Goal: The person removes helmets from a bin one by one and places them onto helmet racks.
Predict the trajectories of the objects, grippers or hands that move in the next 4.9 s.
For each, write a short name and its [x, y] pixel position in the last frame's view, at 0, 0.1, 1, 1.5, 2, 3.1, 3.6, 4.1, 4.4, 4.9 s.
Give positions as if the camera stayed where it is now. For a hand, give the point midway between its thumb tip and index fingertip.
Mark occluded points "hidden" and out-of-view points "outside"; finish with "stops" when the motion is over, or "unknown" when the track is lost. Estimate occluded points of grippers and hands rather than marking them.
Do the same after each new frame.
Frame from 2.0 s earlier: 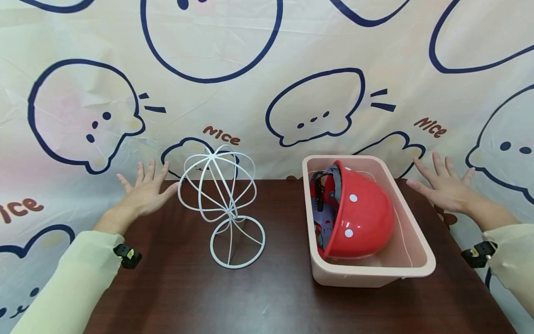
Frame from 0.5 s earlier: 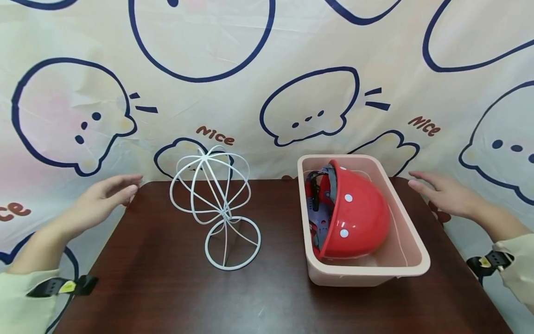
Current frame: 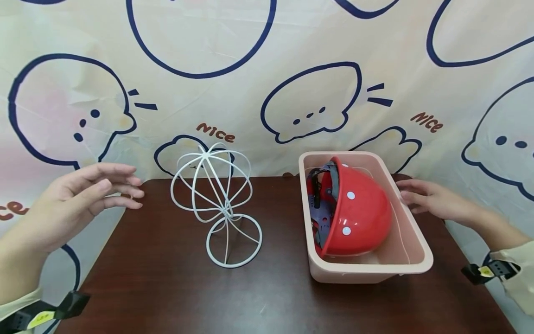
red hard hat: [354, 207] [354, 207] [354, 207] [354, 207] [354, 207] [355, 207] [354, 208] [357, 207] [356, 207] [360, 191]
left hand: [122, 179] [133, 178] [255, 193] [296, 203] [324, 206] [339, 208] [340, 221] [340, 214] [335, 206] [324, 184]

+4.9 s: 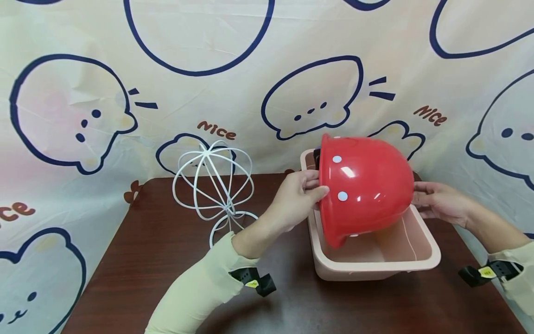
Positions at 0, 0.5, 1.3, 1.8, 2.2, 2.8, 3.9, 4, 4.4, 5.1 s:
red hard hat: [363, 187] [361, 156] [338, 120] [339, 111] [342, 115] [341, 113] [303, 106] [293, 105] [252, 108] [208, 141]
left hand: [326, 181] [312, 160] [289, 144] [290, 143] [295, 145] [301, 151] [271, 161] [262, 162] [224, 169] [184, 192]
right hand: [398, 193] [396, 193] [392, 173] [373, 165] [371, 157] [372, 157] [347, 155] [339, 155] [302, 158] [258, 179]

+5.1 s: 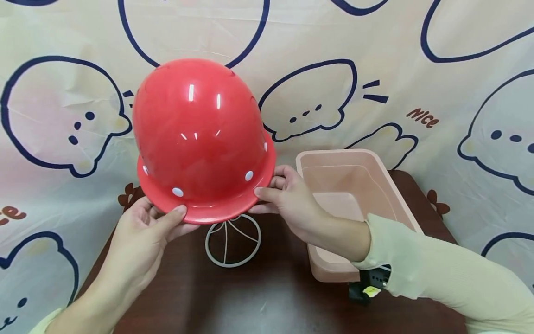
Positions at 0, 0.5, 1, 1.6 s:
red hard hat: [203, 142] [201, 165] [206, 180] [206, 180]
left hand: [178, 194] [178, 213] [183, 224] [181, 222]
right hand: [253, 181] [246, 197] [247, 210] [246, 210]

